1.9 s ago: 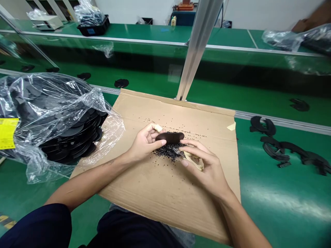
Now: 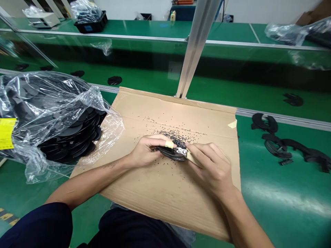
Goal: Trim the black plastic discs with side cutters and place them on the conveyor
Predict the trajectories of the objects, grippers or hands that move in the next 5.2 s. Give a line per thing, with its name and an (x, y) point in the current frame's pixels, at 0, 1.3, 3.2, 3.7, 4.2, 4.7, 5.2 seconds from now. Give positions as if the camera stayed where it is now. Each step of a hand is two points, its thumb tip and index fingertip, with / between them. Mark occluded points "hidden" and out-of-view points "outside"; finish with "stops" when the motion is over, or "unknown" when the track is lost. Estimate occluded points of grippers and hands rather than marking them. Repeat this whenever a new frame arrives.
yellow-handled side cutters: (189, 156) (210, 143) (211, 148) stops
black plastic disc assembly: (170, 152) (180, 141) (138, 81) stops
curved black plastic piece: (317, 158) (317, 158) (317, 158) outside (226, 129) (179, 137) (178, 142)
left hand: (168, 149)/(176, 146) (172, 132)/(179, 133) unknown
right hand: (188, 153)/(184, 145) (210, 145)/(210, 143) outside outside (230, 116)/(230, 128) (179, 138)/(181, 130) (180, 141)/(183, 142)

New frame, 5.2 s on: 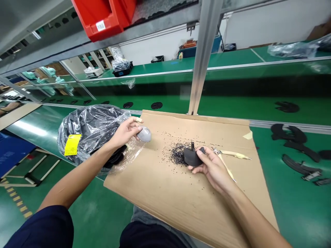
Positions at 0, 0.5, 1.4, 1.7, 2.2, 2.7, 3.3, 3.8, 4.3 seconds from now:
curved black plastic piece: (193, 156) (195, 159) (193, 161) (193, 161) (193, 162) (190, 161) (186, 164) stops
flat black plastic disc: (144, 134) (186, 156) (186, 159) (186, 159) (188, 160) (184, 160) (183, 162) stops
left hand: (143, 127)/(142, 123) (184, 151)/(184, 143) (182, 155)/(183, 149) (183, 155)/(184, 148) (183, 155)/(185, 148) (187, 161)/(189, 154) (185, 166)/(191, 154) stops
right hand: (194, 150)/(197, 152) (188, 160)/(189, 155) (187, 161)/(186, 157) (188, 161)/(186, 159) (188, 160)/(188, 161) (191, 161)/(188, 164) (191, 165)/(184, 160) (189, 167)/(183, 165) (192, 165)/(185, 157)

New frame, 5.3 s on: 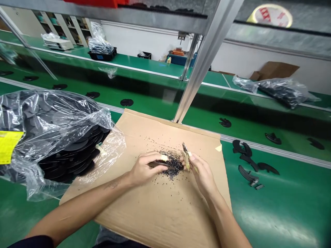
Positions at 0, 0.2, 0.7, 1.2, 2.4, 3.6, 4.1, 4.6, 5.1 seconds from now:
yellow-handled side cutters: (186, 158) (182, 165) (182, 173) (183, 173) (181, 170) (188, 168) (184, 172) stops
flat black plastic disc: (159, 164) (161, 163) (162, 165) (163, 166) (163, 166) (165, 162) (165, 167) stops
right hand: (190, 154)/(181, 155) (180, 166)/(175, 162) (177, 174)/(177, 163) (179, 175)/(177, 161) (177, 170)/(176, 161) (184, 168)/(184, 159) (181, 171)/(180, 161) (182, 170)/(181, 163) (184, 169)/(180, 163)

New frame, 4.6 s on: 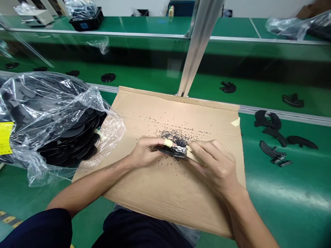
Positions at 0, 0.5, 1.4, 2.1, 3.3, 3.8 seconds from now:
yellow-handled side cutters: (190, 153) (191, 152) (209, 134) (223, 131) (226, 146) (226, 146)
curved black plastic piece: (170, 151) (170, 150) (163, 135) (167, 129) (156, 83) (145, 86)
flat black plastic disc: (168, 150) (169, 150) (163, 135) (167, 129) (156, 83) (145, 86)
left hand: (169, 149)/(176, 145) (169, 148)/(177, 144) (152, 119)/(163, 124) (167, 130)/(165, 123) (159, 80)/(159, 77) (145, 77)/(144, 71)
right hand: (189, 151)/(187, 144) (191, 150)/(186, 144) (206, 137)/(206, 128) (214, 134)/(220, 132) (220, 102)/(228, 101) (236, 96)/(245, 87)

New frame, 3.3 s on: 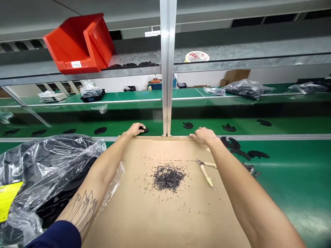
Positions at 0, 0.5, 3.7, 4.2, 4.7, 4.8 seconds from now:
curved black plastic piece: (143, 129) (132, 130) stops
flat black plastic disc: (143, 129) (132, 130) stops
left hand: (146, 127)/(145, 125) (135, 126)/(134, 122) unknown
right hand: (190, 137)/(195, 135) (196, 132)/(199, 126) unknown

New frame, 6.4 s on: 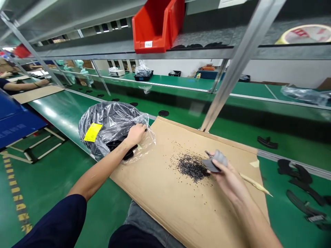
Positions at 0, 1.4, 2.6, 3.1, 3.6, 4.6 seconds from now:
curved black plastic piece: (215, 163) (204, 172) (201, 176) (195, 172) (195, 175) (191, 178)
flat black plastic disc: hidden (194, 169) (194, 174) (191, 171) (192, 174) (187, 178)
left hand: (144, 131)/(144, 131) (194, 168)/(192, 162) (195, 171)/(194, 165) (197, 174)/(199, 167) (196, 177)/(199, 170) (197, 172)/(195, 177)
right hand: (211, 157)/(212, 152) (206, 167)/(196, 163) (197, 171)/(196, 177) (198, 176)/(195, 170) (199, 180)/(194, 171) (196, 178)/(194, 171)

